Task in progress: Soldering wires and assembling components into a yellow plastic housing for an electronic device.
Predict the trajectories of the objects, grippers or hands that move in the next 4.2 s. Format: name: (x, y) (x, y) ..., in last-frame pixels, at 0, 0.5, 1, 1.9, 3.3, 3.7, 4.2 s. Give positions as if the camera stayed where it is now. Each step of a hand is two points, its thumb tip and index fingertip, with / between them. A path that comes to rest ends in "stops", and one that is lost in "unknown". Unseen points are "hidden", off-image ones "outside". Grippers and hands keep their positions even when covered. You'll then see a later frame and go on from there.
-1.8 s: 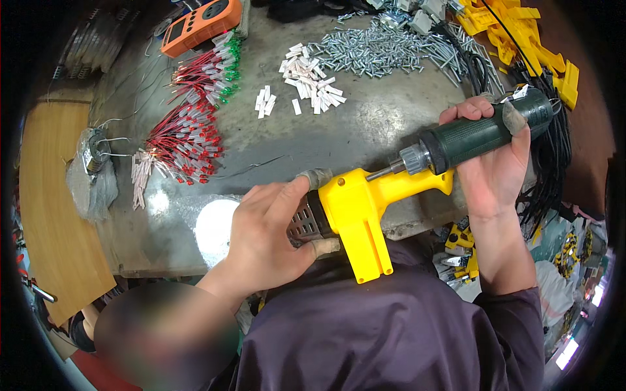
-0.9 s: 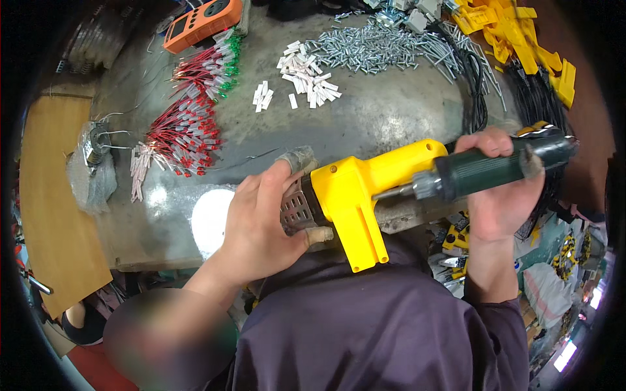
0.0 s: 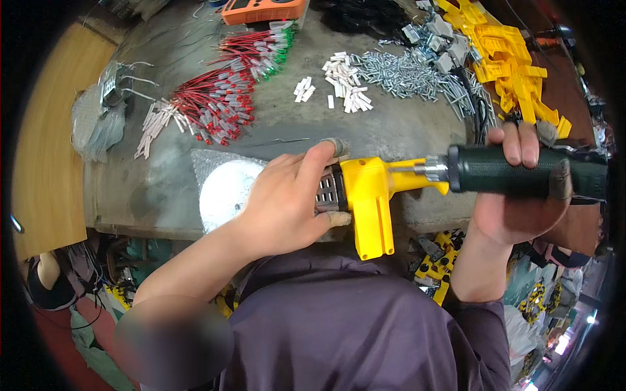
yellow welding tool with wrapped disc: (358, 186) (350, 187) (358, 189) (381, 205) (367, 190) stops
dark green electric screwdriver: (509, 171) (438, 94) (460, 123) (507, 167) (489, 184) (481, 194) (483, 193)
left hand: (334, 214)/(332, 147) (342, 214)/(339, 149) (345, 216)/(342, 150) (264, 211)/(293, 175) (307, 222)/(325, 171) (307, 222)/(326, 168) (311, 219)/(326, 168)
right hand: (559, 178)/(539, 135) (363, 127)/(390, 80) (401, 167)/(386, 103) (550, 171)/(528, 146) (519, 170)/(500, 163) (518, 191)/(499, 185) (515, 194)/(496, 184)

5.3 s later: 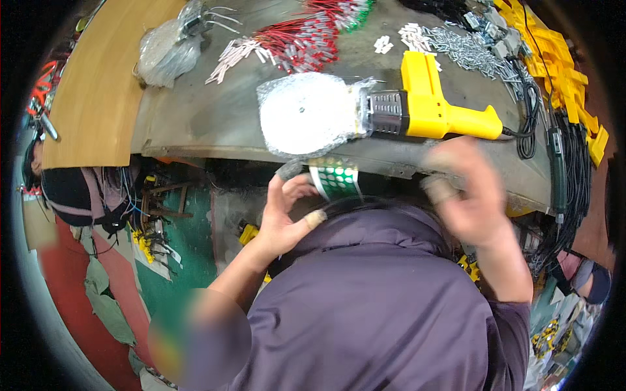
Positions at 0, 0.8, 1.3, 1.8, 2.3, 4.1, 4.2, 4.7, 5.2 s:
bubble-wrapped heating plate with wire leads: (168, 49) (168, 49) (168, 49) (168, 49) (168, 49) (168, 49) (168, 49) (168, 49) (180, 41)
left hand: (320, 214)/(290, 163) (318, 187)/(307, 167) (366, 153)/(369, 83) (365, 154)/(366, 90) (365, 142)/(366, 80) (255, 221)/(259, 217) (223, 182)/(233, 173) (180, 21)/(151, 34) (201, 39)/(204, 5)
right hand: (438, 182)/(441, 159) (455, 120)/(462, 83) (446, 92)/(438, 59) (501, 114)/(496, 84) (555, 104)/(551, 84) (400, 133)/(384, 100) (400, 138)/(386, 104) (436, 174)/(426, 146) (439, 96)/(438, 76)

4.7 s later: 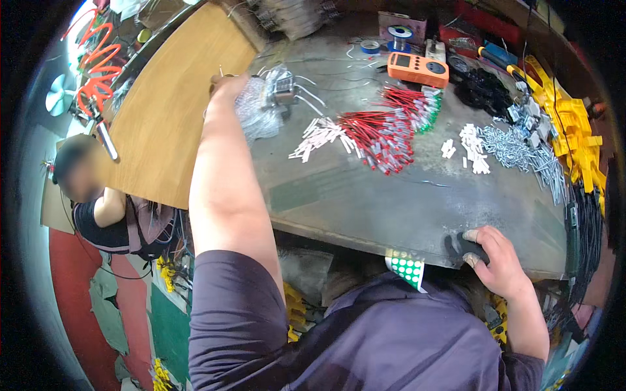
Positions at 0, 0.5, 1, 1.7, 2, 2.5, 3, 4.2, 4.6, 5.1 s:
bubble-wrapped heating plate with wire leads: (262, 103) (255, 102) (343, 161) (413, 207) (414, 215) (408, 212) (402, 218) stops
black plastic spacer: hidden hidden hidden (482, 239) (466, 232) (459, 231) hidden hidden hidden hidden
yellow plastic housing half: hidden hidden hidden hidden hidden hidden (532, 157) (495, 261) (501, 260) (506, 249)
long metal screws: hidden hidden hidden hidden hidden hidden hidden (528, 223) (525, 241) (509, 213)
left hand: (246, 76)/(214, 80) (275, 106)/(280, 70) (373, 189)/(378, 132) (445, 237)/(461, 198) (452, 252)/(471, 198) (449, 249)/(465, 203) (520, 245)/(499, 175) (480, 252)/(481, 233) (486, 254)/(489, 245) (490, 250)/(492, 247)
right hand: (475, 259)/(470, 238) (482, 192)/(482, 173) (496, 104)/(488, 89) (478, 256)/(493, 225) (471, 247)/(472, 229) (549, 173)/(551, 161) (522, 216)/(537, 208) (522, 229)/(535, 217) (520, 248)/(524, 241) (503, 223)/(509, 210)

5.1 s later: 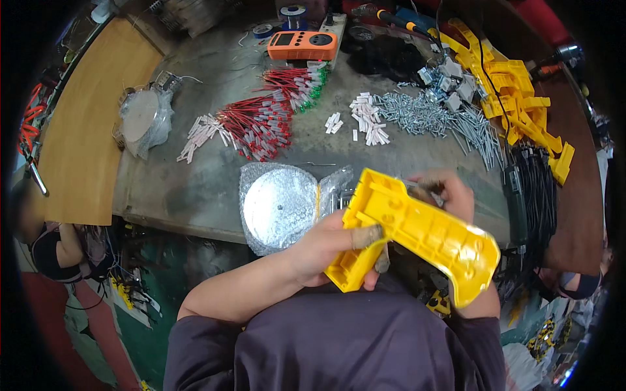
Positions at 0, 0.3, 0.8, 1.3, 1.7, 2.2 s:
yellow plastic housing half: (409, 230) (402, 197) (390, 183) (386, 177) (381, 170) (404, 200)
long metal screws: (419, 185) (413, 190) (397, 205) (389, 196) (387, 189) hidden
left hand: (381, 234)/(392, 228) (355, 201)/(375, 207) (342, 197)/(373, 203) (345, 194)/(366, 194) (332, 182)/(365, 186) (363, 202)/(382, 201)
right hand: (412, 197)/(419, 182) (425, 190)/(432, 175) (413, 215)/(424, 185) (429, 207)/(427, 188) (424, 198)/(424, 176) (389, 224)/(380, 202)

